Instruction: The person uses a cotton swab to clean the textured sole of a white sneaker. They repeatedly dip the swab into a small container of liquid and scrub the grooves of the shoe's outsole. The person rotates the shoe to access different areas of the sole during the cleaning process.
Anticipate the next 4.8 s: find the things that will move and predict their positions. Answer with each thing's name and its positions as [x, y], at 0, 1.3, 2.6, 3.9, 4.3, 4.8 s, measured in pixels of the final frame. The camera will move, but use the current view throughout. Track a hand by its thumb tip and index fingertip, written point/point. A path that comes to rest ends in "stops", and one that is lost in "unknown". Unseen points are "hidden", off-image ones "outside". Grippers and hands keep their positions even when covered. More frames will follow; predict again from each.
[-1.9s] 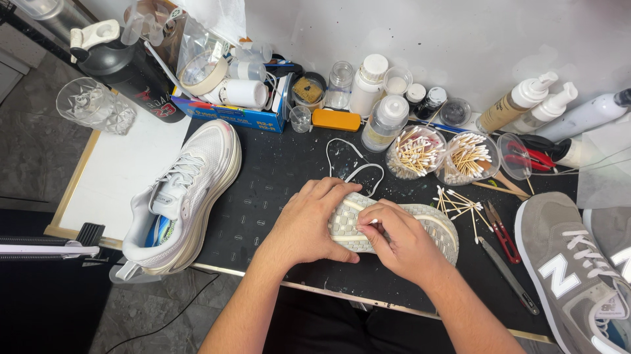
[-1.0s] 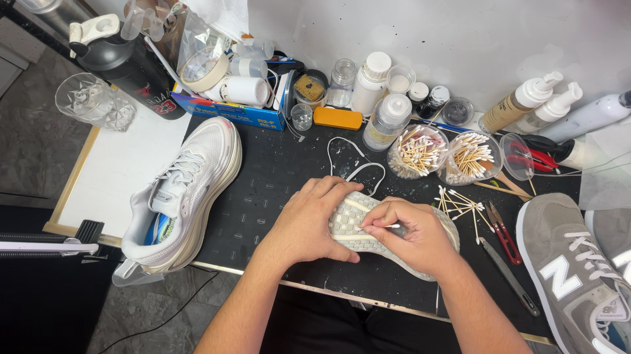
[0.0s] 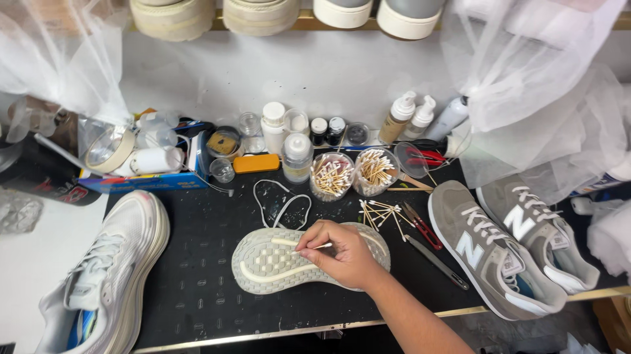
wooden cotton swab: [314, 248] [298, 253] [311, 133] [277, 241] [278, 248] [280, 243]
left hand: [334, 186]/[328, 147] [182, 264]/[190, 251] [255, 231]/[259, 221] [246, 232]/[256, 226] stops
right hand: [304, 252]/[313, 248] [291, 260]/[295, 253] [305, 132]/[304, 132] [269, 245]/[271, 242] [267, 252]/[271, 249] [270, 246]/[275, 245]

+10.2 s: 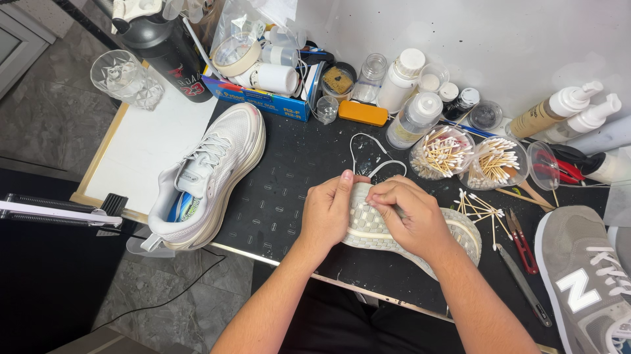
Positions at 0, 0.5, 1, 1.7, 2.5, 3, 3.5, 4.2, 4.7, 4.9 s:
wooden cotton swab: [378, 203] [370, 208] [369, 208] [367, 211] [386, 193] [376, 206] stops
right hand: [375, 202]/[379, 202] [375, 211]/[371, 207] [371, 211]/[367, 206] [367, 214]/[367, 213] [376, 202]/[392, 174] [377, 212]/[378, 203] [371, 214]/[370, 205] stops

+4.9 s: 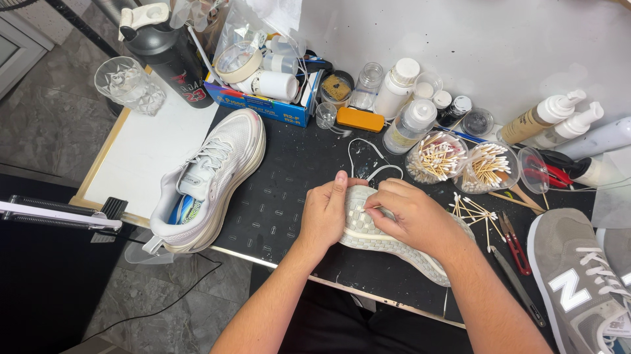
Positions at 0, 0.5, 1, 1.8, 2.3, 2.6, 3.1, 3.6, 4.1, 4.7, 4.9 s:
wooden cotton swab: [371, 208] [372, 208] [399, 196] [371, 196] [369, 200] [364, 200] [366, 202] [365, 201] [368, 205] [417, 168] [459, 147]
right hand: [370, 217]/[370, 209] [370, 216]/[369, 209] [385, 203]/[387, 199] [366, 203]/[370, 198] [369, 203]/[366, 201] [365, 205]/[365, 204] [364, 205]/[363, 204] [361, 208]/[360, 206] [362, 209]/[364, 208] [412, 174]/[426, 157] [458, 148]/[464, 140]

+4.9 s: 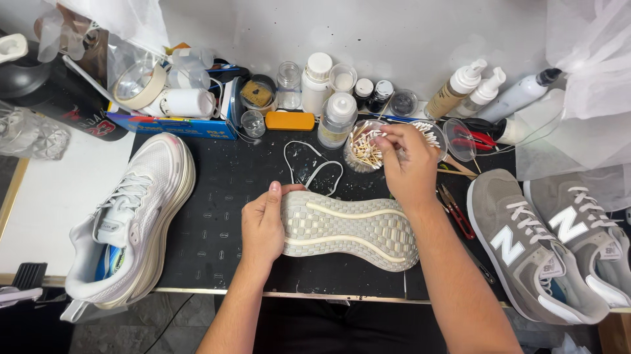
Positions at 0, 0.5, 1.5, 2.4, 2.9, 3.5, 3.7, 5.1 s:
wooden cotton swab: hidden hidden [435, 190] [359, 106] [385, 144] [383, 150] stops
left hand: [275, 183]/[302, 189] [274, 183]/[300, 189] [273, 183]/[300, 189] [275, 183]/[301, 189] [305, 186]/[304, 174] [342, 113]/[342, 91] [341, 112]/[341, 91] [335, 115]/[346, 93]
right hand: [380, 138]/[383, 130] [370, 162]/[363, 153] [442, 199]/[447, 191] [360, 108]/[364, 111] [382, 144]/[387, 145] [386, 147]/[389, 150] stops

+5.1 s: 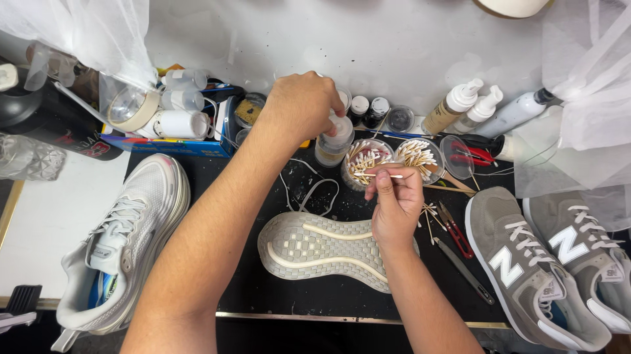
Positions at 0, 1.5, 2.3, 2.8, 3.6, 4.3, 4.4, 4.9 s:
wooden cotton swab: [380, 175] [359, 125] [313, 239] [312, 247] [317, 248] [364, 138] [340, 183] [322, 249]
left hand: [329, 136]/[340, 114] [269, 299]/[259, 214] [310, 292]/[282, 228] [310, 290]/[282, 228] [309, 287]/[283, 227] [308, 289]/[271, 224] [309, 288]/[271, 224] [308, 289]/[274, 213]
right hand: [383, 173]/[387, 176] [356, 120]/[365, 121] [308, 243]/[313, 237] [308, 254]/[324, 255] [313, 246]/[326, 246] [356, 132]/[369, 137] [338, 185]/[353, 186] [314, 250]/[327, 250]

